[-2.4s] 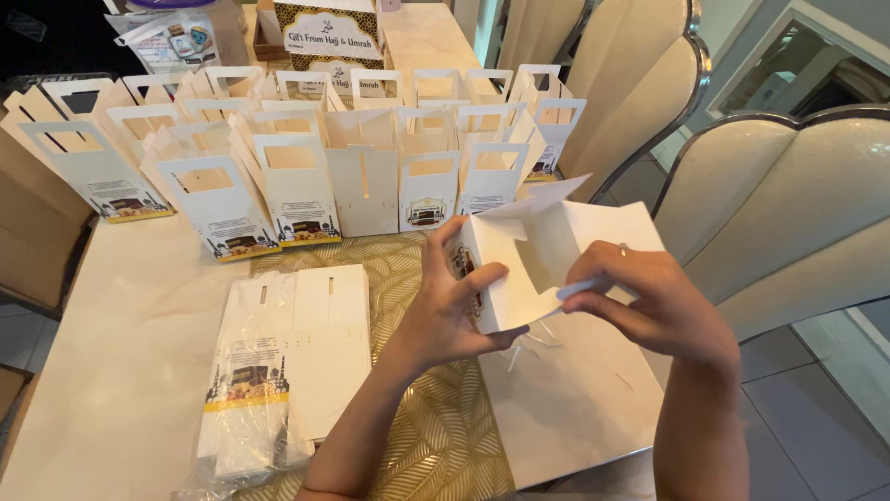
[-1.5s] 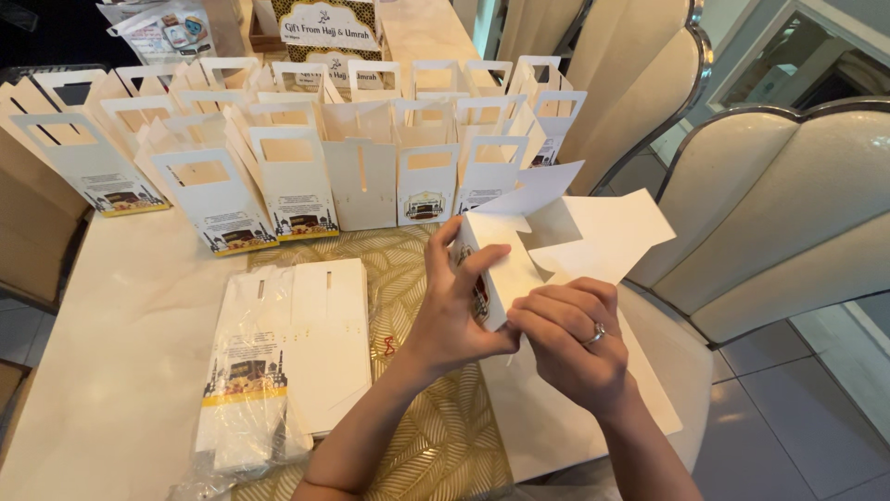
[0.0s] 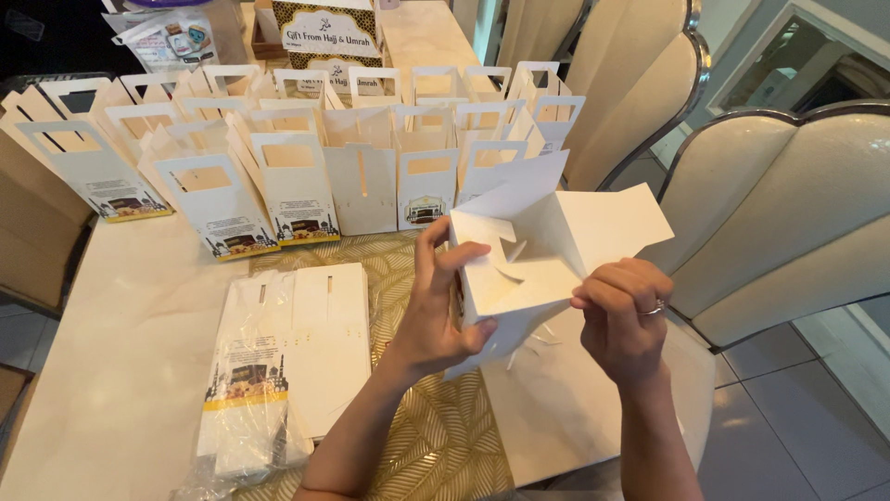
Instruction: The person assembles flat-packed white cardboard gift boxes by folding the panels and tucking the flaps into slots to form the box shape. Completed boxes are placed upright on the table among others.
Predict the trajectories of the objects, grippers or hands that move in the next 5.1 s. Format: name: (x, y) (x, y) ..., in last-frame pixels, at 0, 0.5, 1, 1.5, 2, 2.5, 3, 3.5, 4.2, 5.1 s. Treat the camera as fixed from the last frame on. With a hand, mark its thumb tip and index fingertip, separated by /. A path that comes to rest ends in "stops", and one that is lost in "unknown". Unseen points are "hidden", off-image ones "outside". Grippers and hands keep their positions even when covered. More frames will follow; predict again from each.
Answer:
white cardboard gift box: (526, 267) (525, 275) (527, 276) (524, 274) (534, 293) (532, 301) (546, 356) (477, 333) (490, 318) (489, 317)
left hand: (495, 325)/(479, 245) (513, 367)/(502, 282) (512, 361)/(503, 286) (520, 361)/(495, 291) (503, 388)/(498, 288) (489, 384)/(493, 283) (484, 426)/(517, 312) (461, 250)/(442, 220) (439, 276)/(476, 223) (445, 253)/(468, 216)
right hand: (572, 281)/(582, 290) (536, 309)/(536, 272) (562, 301)/(573, 289) (572, 293)/(590, 290) (595, 261)/(654, 202) (563, 324)/(562, 286) (556, 295)/(550, 295) (560, 327)/(542, 246) (530, 301)/(545, 286) (543, 318)/(556, 318)

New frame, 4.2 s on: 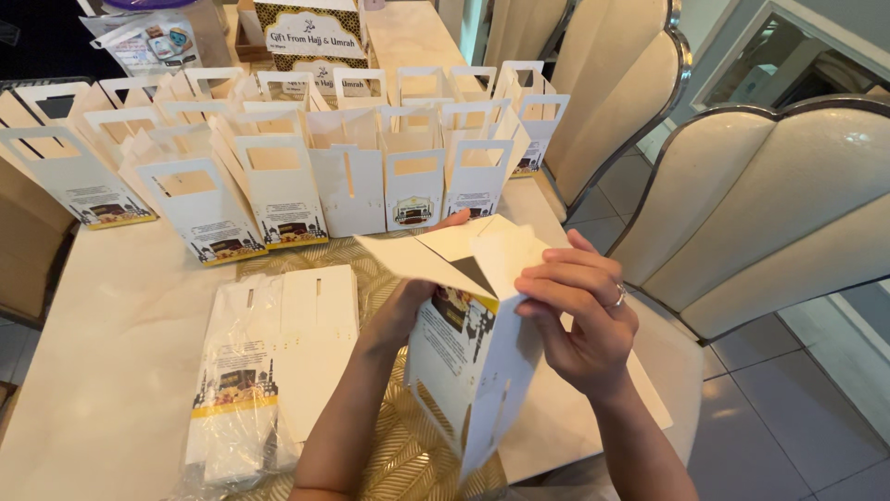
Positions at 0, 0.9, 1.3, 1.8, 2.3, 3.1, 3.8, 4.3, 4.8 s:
white cardboard gift box: (476, 320) (475, 319) (483, 324) (495, 324) (509, 320) (504, 306) (493, 377) (513, 318) (492, 294)
left hand: (424, 279)/(461, 224) (430, 255)/(453, 218) (438, 275)/(449, 232) (446, 386)/(446, 271) (474, 387)/(474, 285) (476, 375)/(460, 273) (493, 305)/(492, 298) (502, 327)/(467, 221) (496, 311)/(447, 207)
right hand: (514, 302)/(528, 287) (527, 319)/(540, 319) (559, 342)/(566, 326) (581, 314)/(581, 290) (531, 390)/(543, 290) (532, 340)/(537, 299) (518, 302)/(530, 276) (594, 246)/(594, 246) (550, 341)/(553, 291)

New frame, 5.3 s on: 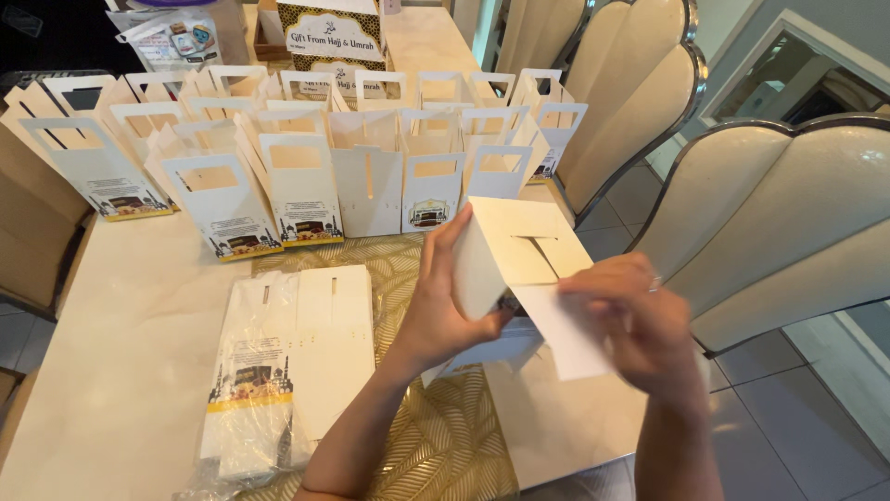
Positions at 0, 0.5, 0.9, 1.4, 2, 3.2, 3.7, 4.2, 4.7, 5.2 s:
white cardboard gift box: (512, 278) (527, 275) (528, 273) (525, 270) (529, 280) (500, 329) (496, 333) (501, 330) (501, 333) (510, 325)
left hand: (510, 317)/(464, 204) (515, 353)/(476, 227) (518, 349)/(472, 227) (492, 346)/(463, 221) (507, 366)/(482, 240) (509, 298)/(507, 282) (509, 314)/(509, 292) (509, 318)/(513, 294) (512, 315)/(514, 293) (499, 317)/(501, 294)
right hand: (585, 296)/(571, 284) (576, 285)/(591, 285) (526, 324)/(531, 320) (573, 308)/(590, 314) (560, 310)/(570, 320) (521, 286)/(525, 270) (509, 305)/(518, 284) (515, 305)/(526, 289) (518, 305)/(524, 291) (611, 253)/(615, 254)

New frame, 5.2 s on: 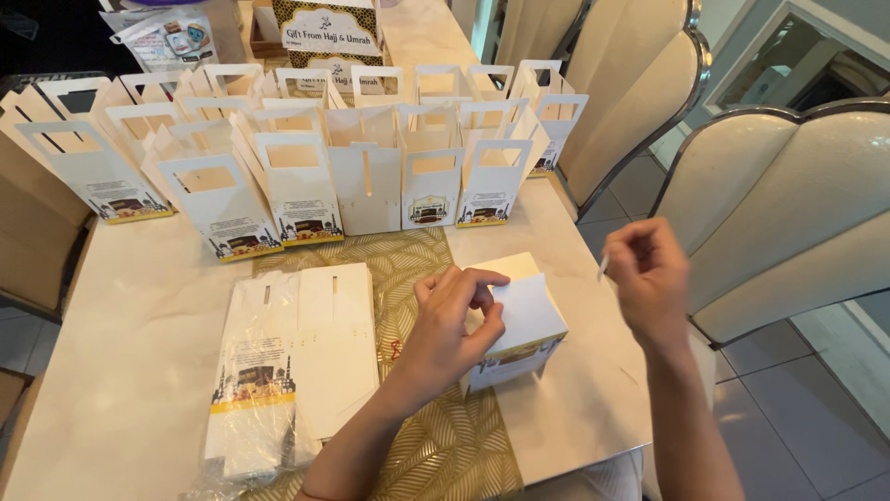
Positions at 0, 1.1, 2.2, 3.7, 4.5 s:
white cardboard gift box: (512, 320) (506, 317) (512, 242) (526, 265) (497, 307)
left hand: (500, 312)/(501, 288) (492, 327)/(467, 226) (507, 335)/(514, 279) (510, 361)/(517, 291) (442, 238)/(475, 224)
right hand: (615, 244)/(619, 245) (579, 320)/(581, 321) (570, 285)/(584, 297) (574, 293)/(606, 238) (612, 328)/(588, 217)

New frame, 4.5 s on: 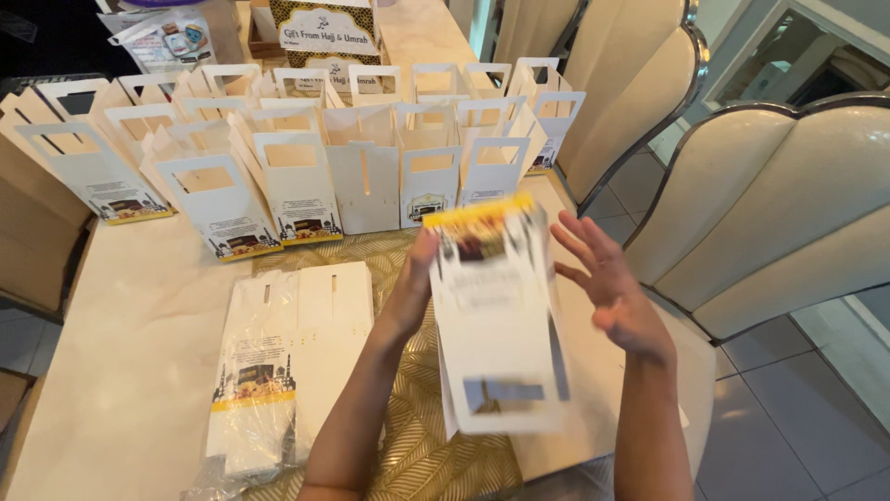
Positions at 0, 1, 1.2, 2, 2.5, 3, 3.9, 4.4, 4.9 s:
white cardboard gift box: (494, 306) (447, 290) (444, 289) (218, 264) (137, 257) stops
left hand: (438, 237)/(471, 223) (440, 356)/(384, 269) (434, 348)/(377, 272) (219, 324)/(158, 284) (185, 342)/(149, 326) (277, 362)/(248, 337) (377, 367)/(339, 324) (378, 370)/(342, 330) (376, 369)/(341, 331)
right hand: (607, 326)/(583, 215) (464, 332)/(467, 304) (465, 331)/(470, 300) (269, 310)/(262, 280) (260, 286)/(254, 271) (336, 292)/(342, 274) (360, 304)/(355, 291) (351, 283)/(357, 258) (340, 291)/(353, 265)

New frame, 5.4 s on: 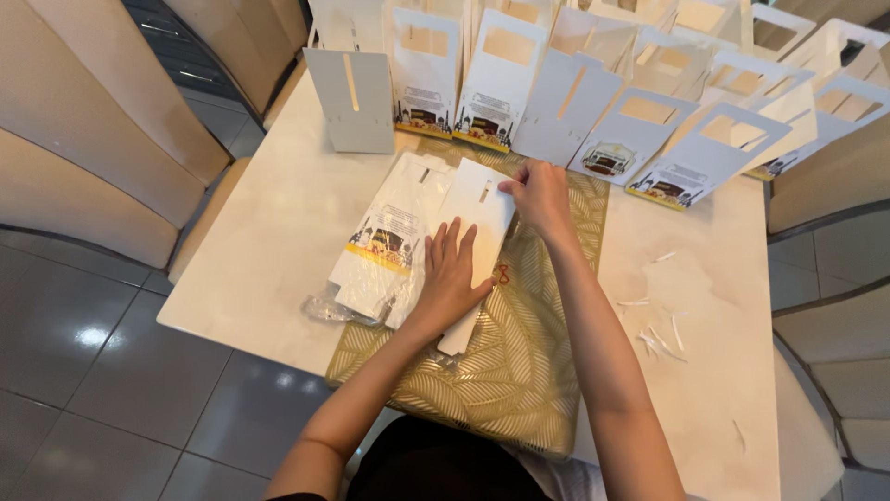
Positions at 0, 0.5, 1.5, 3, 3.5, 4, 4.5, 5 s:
flat-packed white cardboard gift box: (442, 244) (447, 244) (617, 184) (613, 184) (679, 193) (690, 201) (679, 212) (657, 197)
left hand: (492, 283)/(470, 226) (489, 280)/(469, 225) (547, 215)/(569, 201) (585, 200)/(620, 181) (570, 182)/(613, 188) (601, 209)/(632, 203) (596, 213)/(629, 220) (549, 197)/(599, 192)
right hand: (504, 185)/(519, 188) (498, 180)/(518, 176) (679, 198)/(707, 172) (650, 225)/(651, 179) (731, 215)/(815, 184) (674, 215)/(720, 186) (662, 219)/(690, 195) (651, 223)/(682, 186)

